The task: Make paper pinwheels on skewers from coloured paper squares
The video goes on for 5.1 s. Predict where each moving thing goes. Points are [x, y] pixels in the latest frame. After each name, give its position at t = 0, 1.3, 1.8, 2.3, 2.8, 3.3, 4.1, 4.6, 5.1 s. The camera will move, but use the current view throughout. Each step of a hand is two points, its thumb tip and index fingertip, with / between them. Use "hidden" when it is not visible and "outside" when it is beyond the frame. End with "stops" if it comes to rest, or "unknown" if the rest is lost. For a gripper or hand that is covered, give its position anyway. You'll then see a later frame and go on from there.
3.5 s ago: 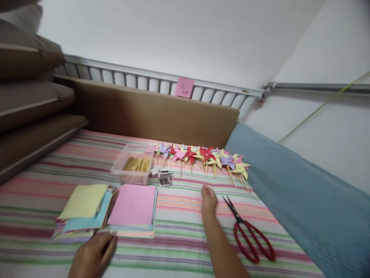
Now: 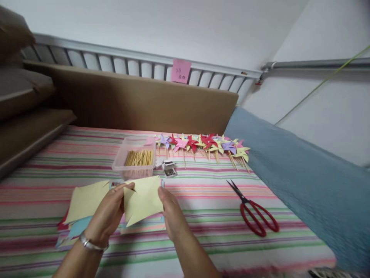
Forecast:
red-handled scissors: [249, 205] [246, 203] [220, 208] [188, 214] [145, 221] [149, 235] [147, 231] stops
yellow paper square with diagonal slits: [143, 199] hidden [102, 177] [101, 177] [109, 177] [112, 179] [117, 183] stops
right hand: [158, 186]/[147, 190] [243, 212]/[245, 210] unknown

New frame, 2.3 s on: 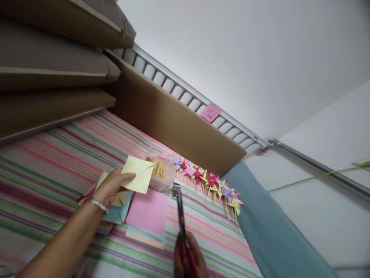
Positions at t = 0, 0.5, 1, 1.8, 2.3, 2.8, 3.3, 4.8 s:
red-handled scissors: [191, 241] [159, 231] [160, 246] [156, 241] [155, 242] [153, 242] [153, 243] [167, 236]
yellow paper square with diagonal slits: [137, 174] [143, 176] [146, 180] [149, 185] [150, 186] [150, 185] [145, 179] [148, 180]
left hand: [138, 175]/[137, 172] [145, 176]/[143, 175] [148, 180]/[146, 179] [151, 186]/[150, 184] [151, 186]/[151, 185] [151, 186]/[150, 184] [148, 180]/[145, 179] [151, 184]/[149, 181]

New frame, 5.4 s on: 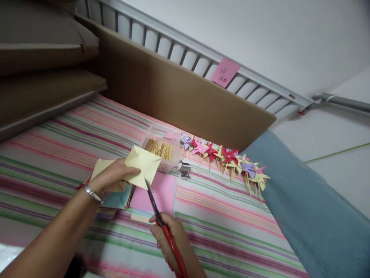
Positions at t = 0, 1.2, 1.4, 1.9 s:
red-handled scissors: [162, 225] [161, 222] [160, 223] [194, 210]
yellow paper square with diagonal slits: [142, 167] [143, 170] [143, 169] [152, 187]
left hand: [144, 172]/[144, 170] [146, 174]/[146, 173] [145, 173]/[144, 172] [150, 190]/[154, 188]
right hand: [150, 225]/[150, 223] [148, 222]/[148, 223] [150, 225]/[149, 222] [179, 209]/[184, 193]

